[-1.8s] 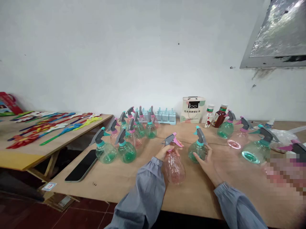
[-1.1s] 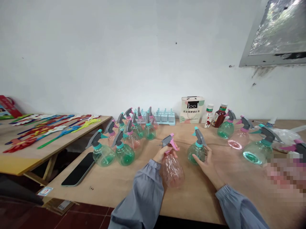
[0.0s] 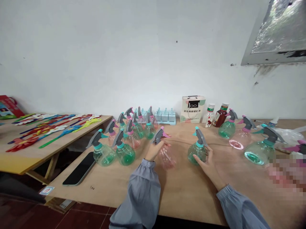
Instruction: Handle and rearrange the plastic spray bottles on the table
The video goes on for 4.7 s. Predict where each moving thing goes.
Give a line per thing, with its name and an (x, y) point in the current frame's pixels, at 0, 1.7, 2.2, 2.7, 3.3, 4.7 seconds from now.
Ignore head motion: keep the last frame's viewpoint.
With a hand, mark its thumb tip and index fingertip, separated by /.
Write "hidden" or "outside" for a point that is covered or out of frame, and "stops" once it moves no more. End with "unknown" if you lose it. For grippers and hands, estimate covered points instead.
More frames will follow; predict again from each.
pink spray bottle: (165, 151) (149, 140) stops
green spray bottle with teal collar: (198, 150) (174, 158) (174, 163) (174, 164) (175, 165) (172, 161)
pink spray bottle: (290, 170) (290, 170) (251, 167) (225, 165) (201, 148) (202, 148)
left hand: (167, 139)/(167, 138) (181, 150)/(178, 137) (179, 147)/(178, 140) (175, 148)/(175, 145) (176, 150)/(177, 146) (177, 150)/(177, 144)

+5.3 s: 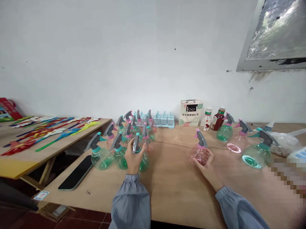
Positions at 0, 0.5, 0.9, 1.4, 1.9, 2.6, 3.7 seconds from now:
pink spray bottle: (200, 152) (189, 154) (178, 156) (172, 163) (175, 166) (174, 167) (169, 155)
green spray bottle with teal collar: (257, 153) (257, 153) (257, 153) (254, 153) (206, 152) stops
left hand: (143, 143)/(136, 139) (178, 158)/(167, 142) (183, 149)/(183, 142) (178, 153)/(178, 138) (174, 152)/(175, 147) (174, 152)/(176, 148) (176, 147)/(174, 140)

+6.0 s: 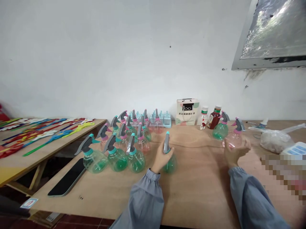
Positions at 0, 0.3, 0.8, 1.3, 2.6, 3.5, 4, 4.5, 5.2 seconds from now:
green spray bottle with teal collar: (169, 158) (169, 162) (170, 163) (171, 165) (162, 146) (157, 132) stops
pink spray bottle: hidden (233, 138) (200, 146) (200, 146) (200, 147) (191, 152) (170, 158) (170, 161) (171, 169)
green spray bottle with pink collar: (220, 129) (220, 129) (220, 129) (220, 129) (220, 129) (220, 129) (220, 128) (219, 130) (192, 155)
left hand: (175, 148)/(171, 139) (173, 144)/(172, 139) (171, 147)/(170, 145) (171, 148)/(171, 145) (164, 134)/(163, 135) (187, 146)/(174, 132) (174, 152)/(171, 140) (176, 150)/(174, 143) (175, 152)/(176, 150)

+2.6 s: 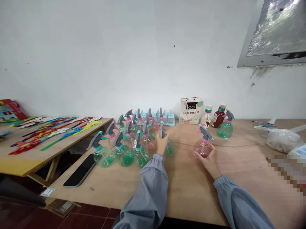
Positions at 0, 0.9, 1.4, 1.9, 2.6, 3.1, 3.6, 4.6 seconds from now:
green spray bottle with teal collar: (166, 143) (161, 130) stops
pink spray bottle: (203, 145) (194, 150) (173, 155) (174, 158) (175, 165) (178, 169) (180, 166) (164, 149)
green spray bottle with pink collar: (225, 127) (225, 127) (224, 127) (223, 129) (195, 153) stops
left hand: (168, 132)/(167, 133) (191, 144)/(178, 130) (178, 149)/(174, 138) (180, 147)/(178, 140) (179, 149)/(180, 147) (180, 152)/(182, 151) (178, 150)/(178, 151) (168, 141)/(165, 136)
right hand: (195, 152)/(208, 144) (184, 159)/(195, 145) (218, 129)/(228, 128) (217, 128)/(227, 128) (193, 156)/(198, 148) stops

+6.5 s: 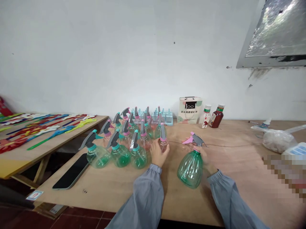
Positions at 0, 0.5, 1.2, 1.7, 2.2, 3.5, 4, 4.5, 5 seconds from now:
green spray bottle with teal collar: (159, 130) (159, 130) (159, 130) (159, 130) (159, 130) (159, 130) (162, 130) (166, 141) (166, 141)
pink spray bottle: (163, 144) (163, 143) (163, 143) (163, 143) (164, 143) (187, 159) (190, 158) (185, 167) hidden
green spray bottle with pink collar: (191, 165) (192, 166) (207, 152) (226, 149) (228, 143) (226, 130) stops
left hand: (166, 145)/(160, 138) (166, 145)/(160, 138) (166, 145)/(161, 139) (166, 145)/(161, 138) (166, 145)/(161, 138) (167, 139)/(160, 133) (167, 133)/(159, 129) (172, 149)/(163, 137) (172, 148)/(163, 137)
right hand: (192, 144)/(184, 141) (194, 144)/(185, 140) (208, 139)/(207, 135) (222, 141)/(226, 138) (222, 146)/(236, 140) (182, 151)/(181, 142) (193, 143)/(191, 140) (188, 147)/(183, 144) unknown

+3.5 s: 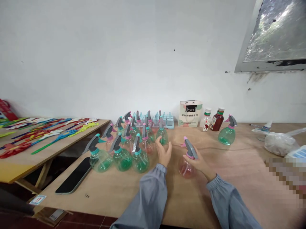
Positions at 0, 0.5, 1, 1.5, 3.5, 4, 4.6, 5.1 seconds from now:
green spray bottle with teal collar: (162, 134) (163, 133) (167, 145) (167, 145) (168, 145) (168, 145) (168, 145) (171, 146)
pink spray bottle: (188, 162) (192, 162) (186, 171) hidden (245, 160) hidden hidden (239, 141)
left hand: (168, 143)/(161, 137) (168, 136)/(160, 132) (173, 152)/(164, 140) (173, 152)/(164, 140) (173, 152)/(164, 140) (174, 152)/(164, 140) (174, 152)/(165, 140) (176, 154)/(167, 141)
right hand: (183, 154)/(182, 146) (194, 146)/(191, 143) (189, 150)/(184, 147) unknown

